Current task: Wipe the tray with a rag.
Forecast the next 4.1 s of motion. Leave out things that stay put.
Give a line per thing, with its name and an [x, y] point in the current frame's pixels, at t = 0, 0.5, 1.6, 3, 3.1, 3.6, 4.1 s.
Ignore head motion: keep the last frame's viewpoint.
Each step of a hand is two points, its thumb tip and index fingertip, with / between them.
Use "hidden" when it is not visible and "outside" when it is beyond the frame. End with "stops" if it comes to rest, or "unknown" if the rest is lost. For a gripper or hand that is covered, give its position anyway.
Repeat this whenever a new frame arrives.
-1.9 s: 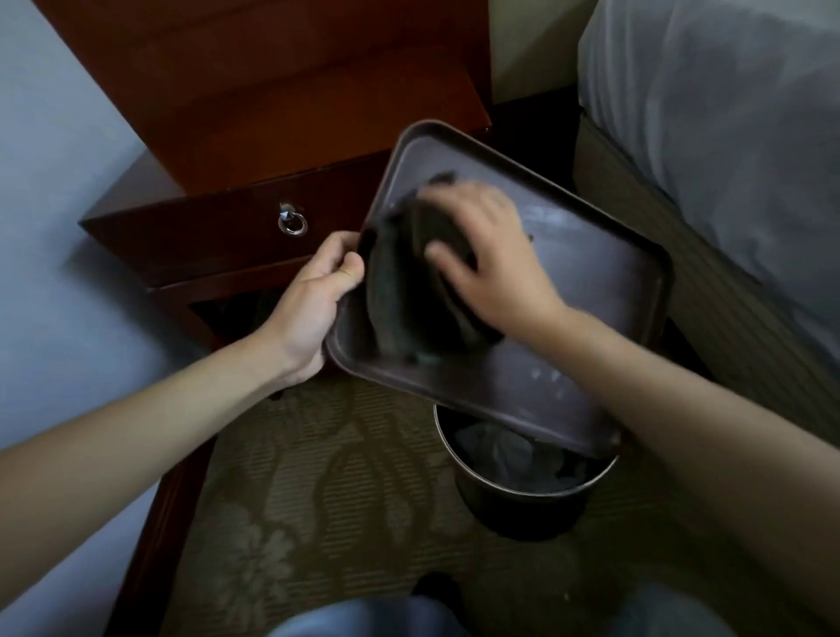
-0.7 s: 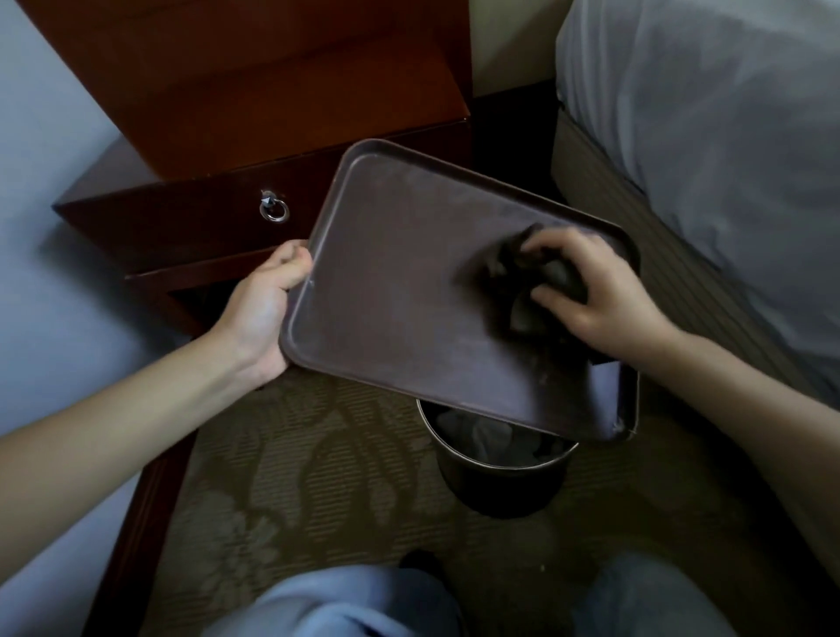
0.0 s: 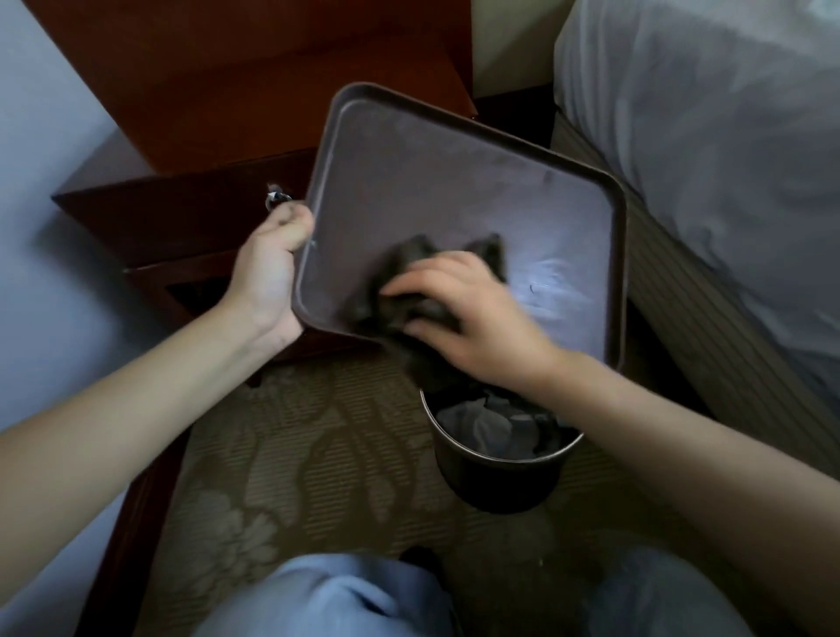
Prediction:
brown rectangular tray: [459, 239] [414, 225] [488, 298] [423, 263] [442, 267] [425, 207] [327, 93]
dark green rag: [423, 305] [508, 268] [415, 205] [525, 230] [517, 223] [540, 257] [552, 223]
left hand: [314, 214]/[312, 225] [259, 218]/[269, 224] [331, 245]/[356, 248] [258, 219]/[276, 223] [278, 224]/[302, 227] [271, 180]/[288, 190] [157, 90]/[187, 83]
right hand: [403, 320]/[388, 285] [502, 237]/[502, 218] [364, 167]/[386, 138] [535, 163]/[529, 141] [493, 172]/[501, 149] [535, 191]/[526, 197] [497, 107]/[507, 136]

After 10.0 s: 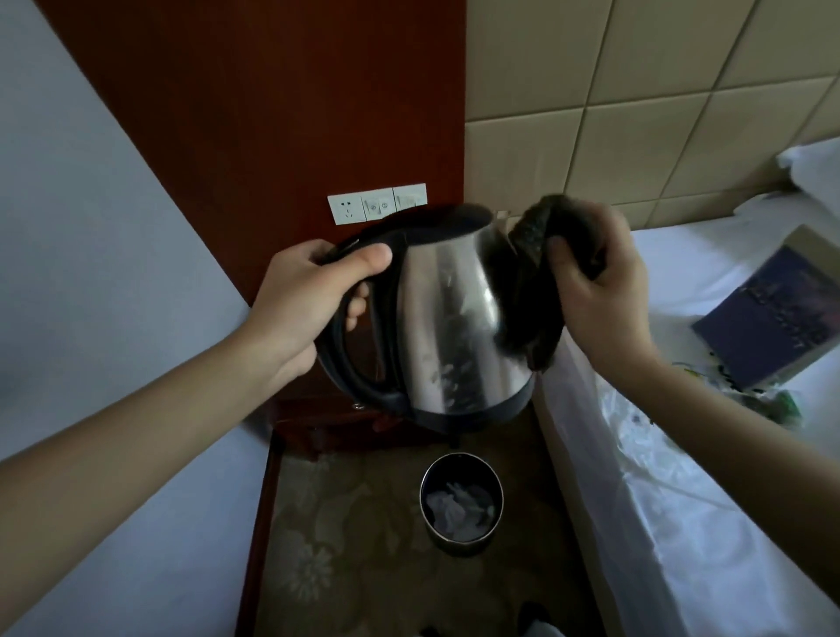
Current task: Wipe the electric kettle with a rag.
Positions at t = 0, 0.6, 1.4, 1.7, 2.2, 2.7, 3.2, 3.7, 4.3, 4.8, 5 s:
dark green rag: [541, 273] [521, 230] [490, 251] [548, 259] [514, 230] [459, 229] [561, 219] [560, 244] [521, 278] [583, 248] [527, 246]
steel electric kettle: [446, 322] [466, 267] [462, 297] [446, 235] [438, 224] [449, 235] [489, 280] [464, 231] [431, 187] [411, 231] [431, 272]
left hand: [384, 249]/[368, 260] [402, 170]/[374, 194] [418, 171]/[409, 208] [379, 131]/[377, 164] [374, 127]/[373, 153] [374, 116]/[411, 175] [386, 118]/[419, 221] [384, 156]/[379, 174] [313, 168]/[321, 172] [323, 217]/[278, 193] [356, 249]/[323, 208]
right hand: [544, 241]/[547, 214] [469, 301]/[465, 252] [454, 341]/[450, 282] [536, 173]/[555, 146] [518, 123]/[521, 99] [449, 129]/[464, 96] [585, 142]/[588, 109] [566, 201]/[552, 201] [507, 253]/[531, 209] [583, 218]/[591, 187] [511, 237]/[504, 203]

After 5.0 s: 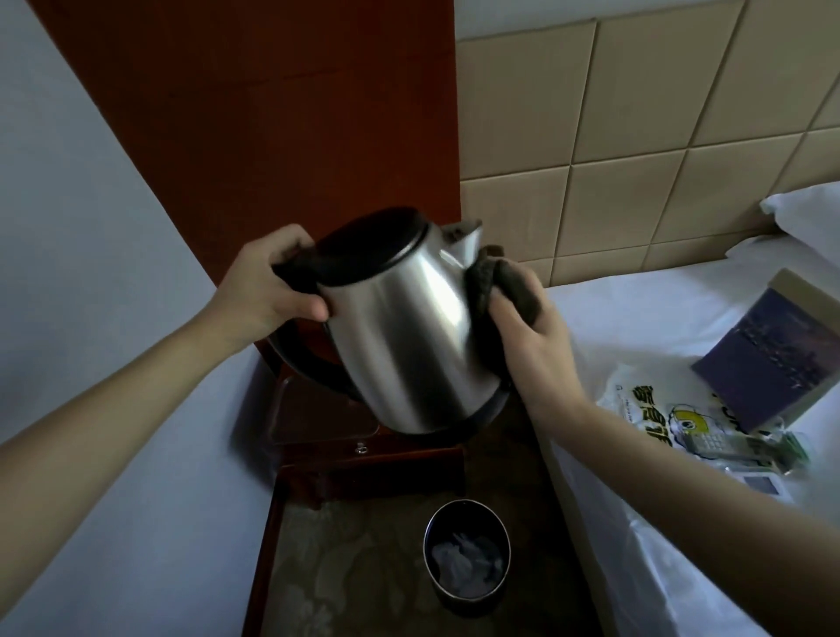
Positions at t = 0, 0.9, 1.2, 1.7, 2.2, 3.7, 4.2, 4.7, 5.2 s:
dark green rag: [496, 299] [488, 408] [422, 388] [500, 388] [548, 364] [539, 289] [532, 342] [550, 360] [569, 341]
steel electric kettle: [404, 326] [389, 412] [409, 408] [422, 414] [438, 433] [428, 330] [447, 377] [460, 356] [464, 322]
left hand: [341, 308]/[319, 271] [410, 351]/[400, 343] [390, 320]/[425, 339] [436, 333]/[447, 307] [462, 363]/[462, 341] [393, 234]/[394, 259] [454, 278]/[435, 295] [439, 264]/[440, 274] [420, 234]/[416, 245]
right hand: [481, 293]/[475, 263] [455, 350]/[456, 344] [388, 390]/[425, 342] [484, 400]/[482, 365] [515, 349]/[523, 322] [528, 275]/[526, 234] [527, 310]/[509, 300] [547, 321]/[545, 310] [560, 338]/[548, 295]

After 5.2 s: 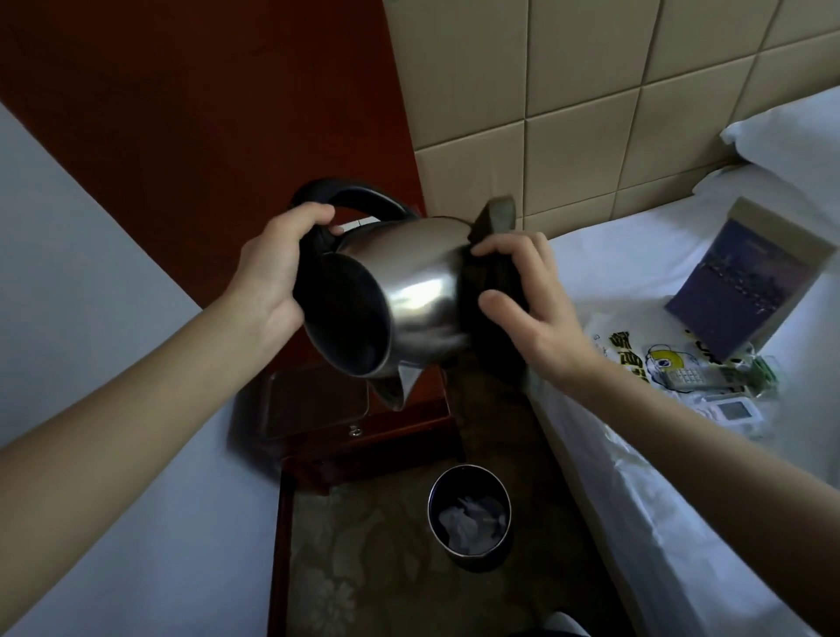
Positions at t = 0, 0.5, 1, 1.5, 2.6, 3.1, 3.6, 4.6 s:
dark green rag: [496, 296] [454, 271] [504, 272] [493, 289] [515, 344] [413, 365] [294, 342] [342, 329]
steel electric kettle: [400, 292] [401, 259] [401, 241] [397, 306] [426, 428] [379, 442] [282, 384] [359, 300]
left hand: [340, 208]/[339, 220] [344, 175]/[345, 190] [312, 156]/[324, 176] [323, 223]/[344, 238] [430, 362]/[428, 357] [367, 406]/[376, 387] [285, 360]/[290, 352] [309, 362]/[318, 356]
right hand: [485, 294]/[471, 253] [440, 291]/[432, 244] [498, 258]/[510, 208] [486, 252]/[482, 224] [445, 300]/[432, 300] [383, 399]/[384, 392] [301, 366]/[301, 357] [358, 313]/[362, 308]

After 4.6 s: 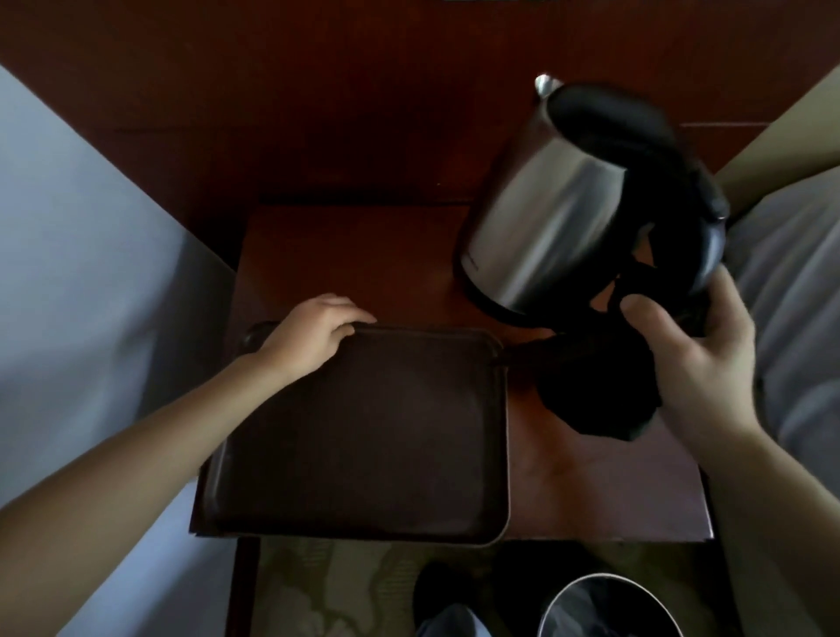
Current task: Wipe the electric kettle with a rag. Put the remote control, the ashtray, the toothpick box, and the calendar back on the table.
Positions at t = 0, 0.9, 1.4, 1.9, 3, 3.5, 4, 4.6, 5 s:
brown rectangular tray: [357, 431] [320, 294] stops
dark green rag: [597, 374] [574, 406] [611, 419] [564, 399] [626, 331] stops
steel electric kettle: [577, 210] [533, 233] stops
grey TV remote control: outside outside outside outside outside outside outside outside [478, 517]
white air conditioner remote: outside outside outside outside outside outside outside outside [699, 545]
left hand: [349, 322]/[373, 310] [363, 386]/[392, 370] [365, 383]/[392, 372] [429, 395]/[446, 384] outside outside outside outside [487, 628]/[466, 480]
right hand: [632, 292]/[654, 278] [544, 368]/[536, 318] [645, 358]/[655, 329] [580, 435]/[564, 390] outside outside outside outside outside/[708, 488]

